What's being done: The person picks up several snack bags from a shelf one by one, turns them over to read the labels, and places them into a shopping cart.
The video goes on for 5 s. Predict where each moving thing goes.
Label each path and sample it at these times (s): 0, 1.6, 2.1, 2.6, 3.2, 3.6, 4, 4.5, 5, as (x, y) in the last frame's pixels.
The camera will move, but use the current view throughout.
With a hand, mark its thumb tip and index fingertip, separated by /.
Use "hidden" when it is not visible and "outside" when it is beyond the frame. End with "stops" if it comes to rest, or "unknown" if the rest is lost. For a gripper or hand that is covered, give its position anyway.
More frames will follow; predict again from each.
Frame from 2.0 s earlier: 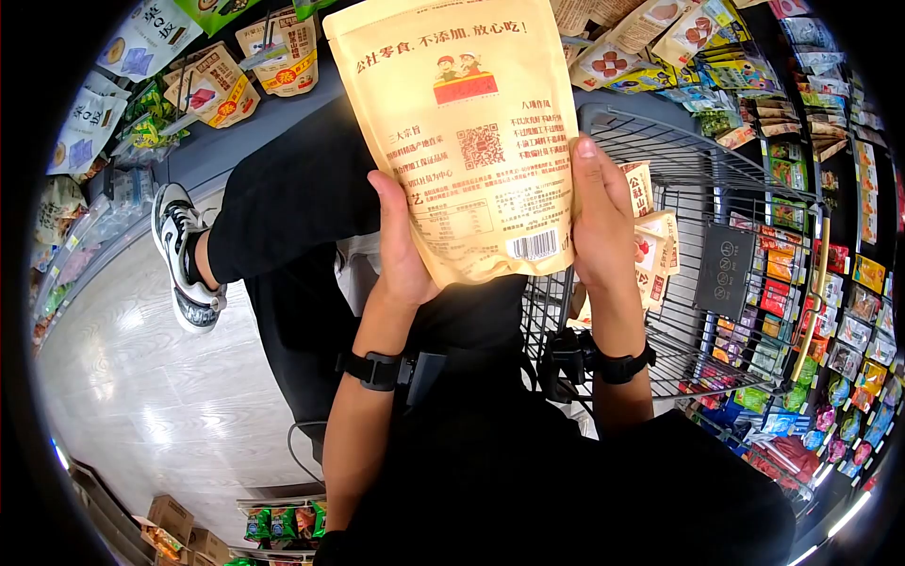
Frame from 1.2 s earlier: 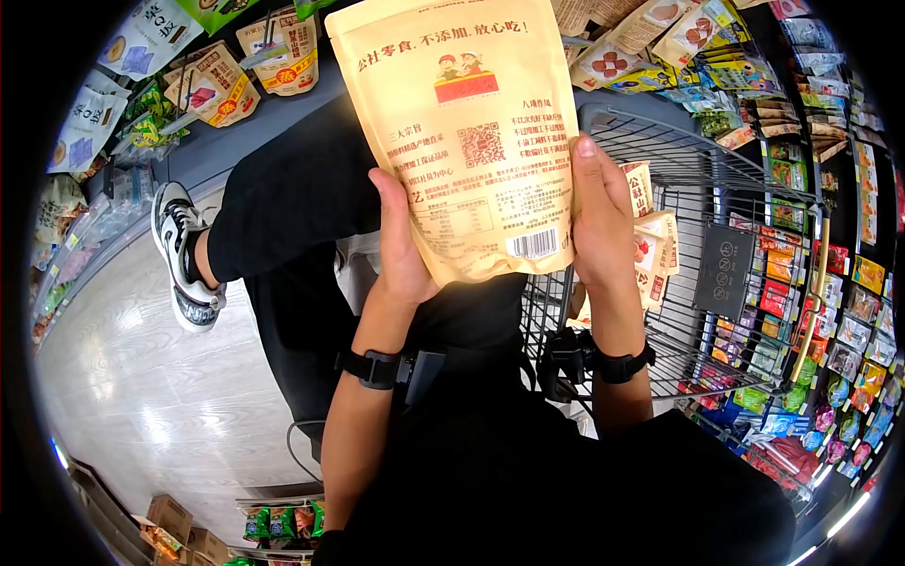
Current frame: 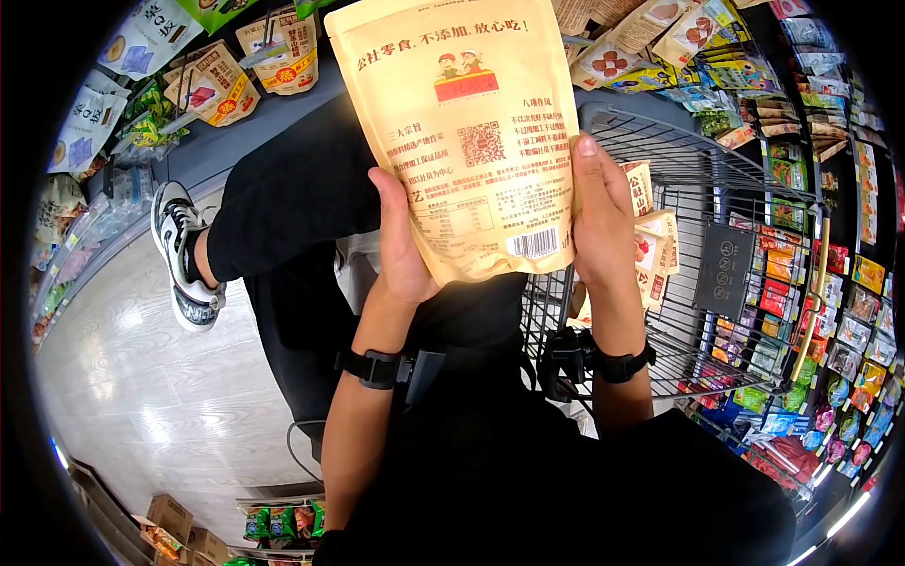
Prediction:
tan hawthorn ball snack bag: hidden hidden hidden hidden (461, 139) (461, 130) (443, 120) (608, 113) (473, 156)

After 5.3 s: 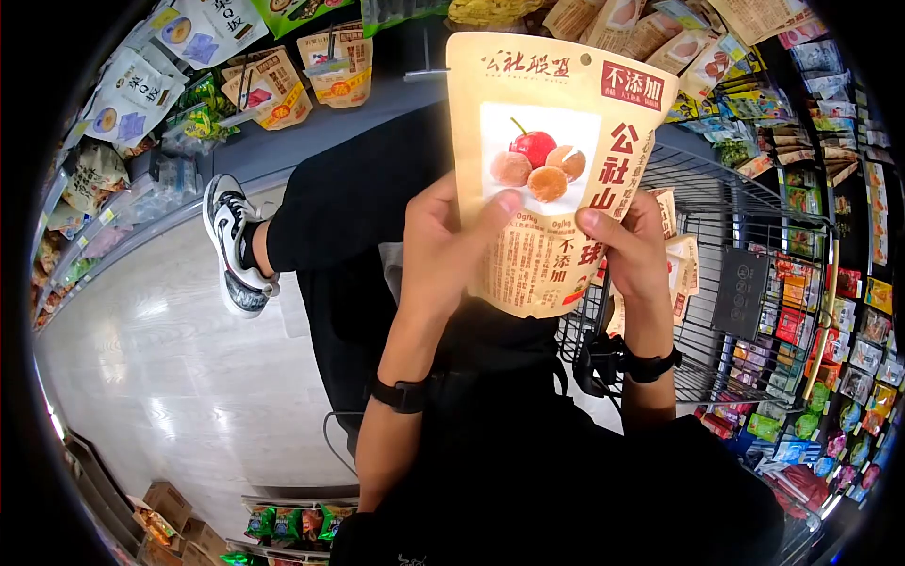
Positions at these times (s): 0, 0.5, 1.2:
tan hawthorn ball snack bag: (546, 175) (534, 179) (502, 185)
left hand: (519, 195)/(517, 171) (504, 187)/(503, 172) (474, 168)/(484, 163)
right hand: (582, 212)/(575, 185) (571, 206)/(563, 184) (696, 220)/(695, 209)

